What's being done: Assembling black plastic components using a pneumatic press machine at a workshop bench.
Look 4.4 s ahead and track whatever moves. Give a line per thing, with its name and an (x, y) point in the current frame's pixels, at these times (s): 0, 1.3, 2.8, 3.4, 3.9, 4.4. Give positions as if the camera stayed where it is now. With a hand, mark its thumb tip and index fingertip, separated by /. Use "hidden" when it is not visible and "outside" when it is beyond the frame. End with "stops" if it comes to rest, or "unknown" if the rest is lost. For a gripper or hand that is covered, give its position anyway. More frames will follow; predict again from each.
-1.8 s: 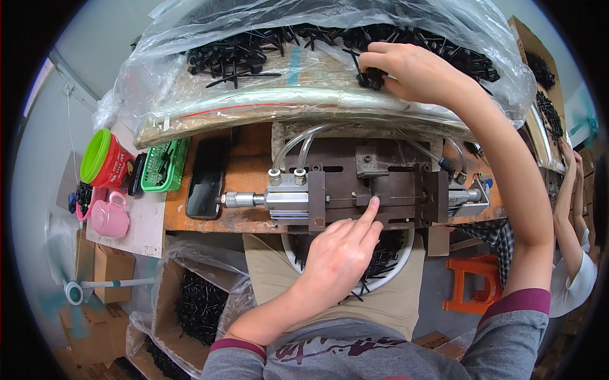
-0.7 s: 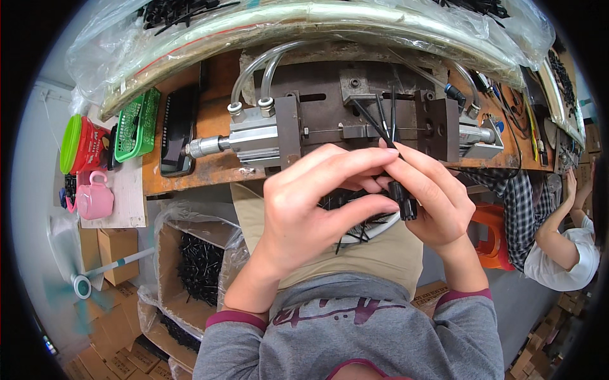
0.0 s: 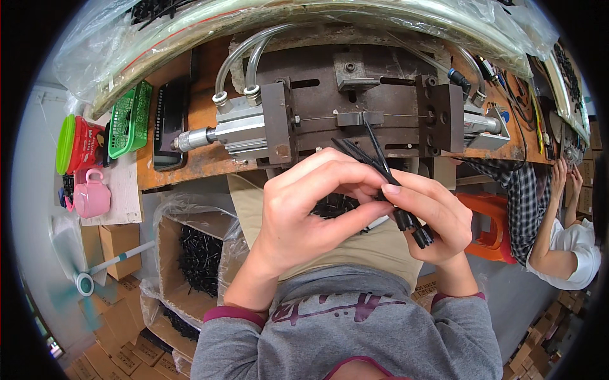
bunch of black plastic wands: (400, 201) (435, 184) (402, 171) (451, 166) (475, 171) (359, 113)
black plastic wand: hidden hidden hidden (357, 133) (359, 110) hidden
left hand: (374, 204)/(378, 180) (366, 176)/(366, 155) (372, 220)/(386, 195) (355, 185)/(362, 166) (360, 175)/(363, 153) outside
right hand: (386, 213)/(381, 180) (408, 188)/(424, 159) (389, 200)/(399, 164) (417, 157)/(443, 122) (418, 198)/(461, 161) (372, 183)/(377, 170)

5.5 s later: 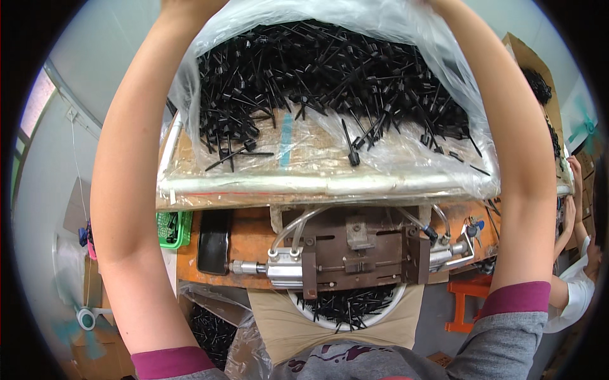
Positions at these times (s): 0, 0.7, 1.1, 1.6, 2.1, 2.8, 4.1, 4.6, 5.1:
clear plastic bag of black parts: (324, 81) (300, 137) stops
black plastic wand: hidden hidden hidden hidden hidden hidden (374, 306) (363, 253) hidden
black plastic wand: hidden hidden hidden hidden hidden (371, 139) (417, 258) (433, 267) (362, 264)
right hand: outside (417, 65)/(414, 50) (383, 285)/(380, 282) (404, 133)/(392, 120) (380, 135)/(363, 125) (380, 147)/(381, 135) (436, 244)/(413, 243) (446, 289)/(429, 246) (371, 299)/(372, 292)

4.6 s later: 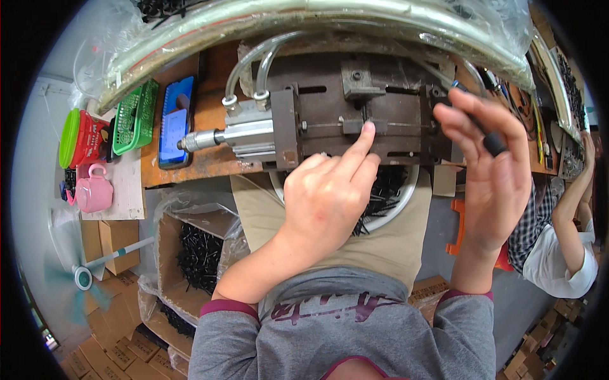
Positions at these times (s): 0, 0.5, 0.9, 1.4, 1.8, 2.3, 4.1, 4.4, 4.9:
black plastic wand: (481, 128) (365, 133) (365, 128) hidden hidden hidden hidden hidden hidden
black plastic wand: hidden outside outside outside (366, 128) (366, 118) hidden hidden hidden
black plastic wand: hidden hidden hidden hidden hidden hidden (331, 113) (357, 142) (365, 119)
left hand: (363, 182)/(367, 162) outside (371, 11)/outside (319, 38)/(316, 10) (370, 200)/(367, 175) (372, 186)/(367, 165) (353, 179)/(352, 141) (365, 191)/(368, 160) (366, 182)/(368, 161)
right hand: (504, 165)/(469, 99) (379, 187)/(381, 174) (374, 176)/(377, 154) outside outside (420, 132)/(425, 98) outside outside outside

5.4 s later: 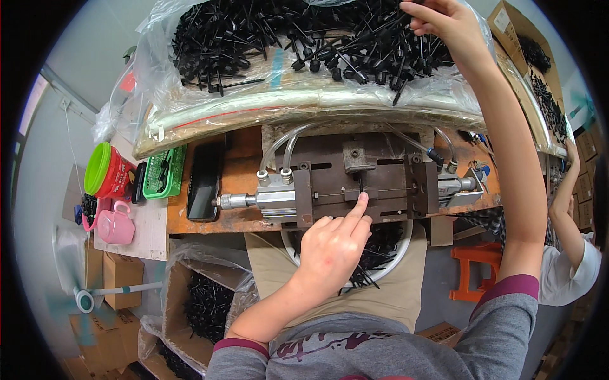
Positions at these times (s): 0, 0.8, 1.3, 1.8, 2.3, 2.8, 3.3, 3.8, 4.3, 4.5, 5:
bunch of black plastic wands: (400, 19) (367, 221) (313, 234) (317, 226) (317, 232) (356, 234) (303, 233) (320, 223) (348, 211) (336, 213) (360, 188)
black plastic wand: hidden (429, 165) (390, 224) (362, 192) (361, 187) hidden hidden hidden hidden hidden hidden
black plastic wand: hidden hidden hidden hidden hidden hidden hidden (370, 227) (361, 191) (361, 203) hidden
left hand: (365, 236)/(364, 222) (376, 228)/(381, 217) (315, 222)/(330, 232) (315, 223)/(333, 242) (293, 219)/(328, 239) (347, 227)/(365, 230) (310, 226)/(326, 253) (334, 221)/(346, 188) (330, 248)/(345, 200) (334, 251)/(332, 217) (364, 238)/(361, 224)
right hand: (405, 5)/(412, 7) (423, 168)/(418, 158) (383, 240)/(378, 217) (365, 232)/(357, 206) (362, 237)/(363, 211) (365, 272)/(366, 253) (368, 234)/(365, 224) (371, 262)/(373, 242) (367, 240)/(368, 227) (380, 207)/(385, 189) (399, 74)/(377, 55)

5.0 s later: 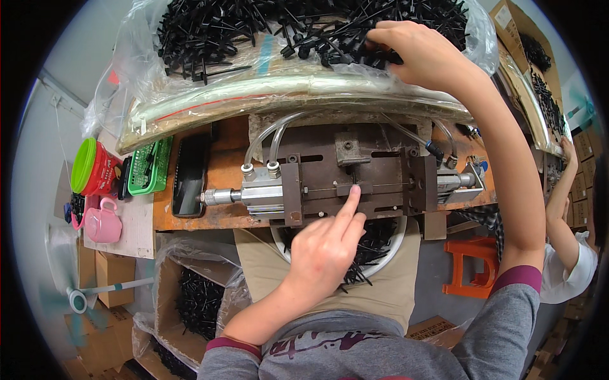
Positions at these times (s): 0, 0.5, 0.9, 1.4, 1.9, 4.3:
bunch of black plastic wands: (385, 52) (447, 61) (428, 143) (444, 205) (397, 215) (414, 244)
left hand: (359, 235)/(356, 221) (359, 234)/(357, 221) (372, 236)/(353, 169) (358, 243)/(363, 223) (389, 270)/(389, 240) (377, 270)/(382, 246)
right hand: (398, 63)/(376, 43) (426, 59)/(429, 48) (426, 130)/(417, 103) (418, 192)/(425, 172) (388, 225)/(386, 209) (374, 264)/(390, 220)

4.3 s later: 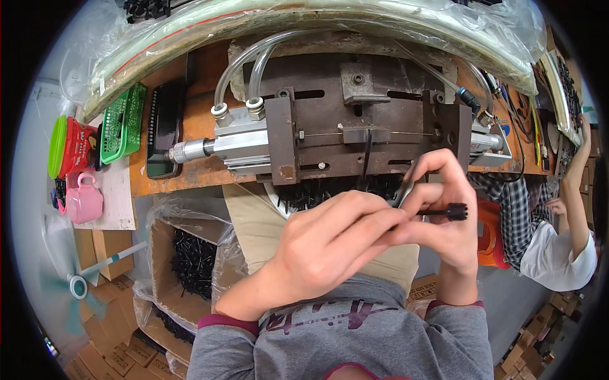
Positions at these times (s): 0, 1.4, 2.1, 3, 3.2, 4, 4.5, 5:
bunch of black plastic wands: (438, 212) (366, 124) hidden hidden hidden hidden hidden hidden
black plastic wand: hidden outside (367, 139) (368, 121) (369, 141) hidden hidden hidden
bunch of black plastic wands: hidden hidden outside hidden hidden (467, 189) (447, 198) (426, 207)
left hand: (389, 238)/(400, 211) (377, 24)/outside (363, 206)/(366, 187) (362, 186)/(365, 171) (373, 215)/(376, 190) (360, 199)/(363, 181) (391, 228)/(393, 188) (382, 252)/(392, 212)
right hand: (387, 231)/(410, 176) (364, 189)/(373, 176) outside unknown

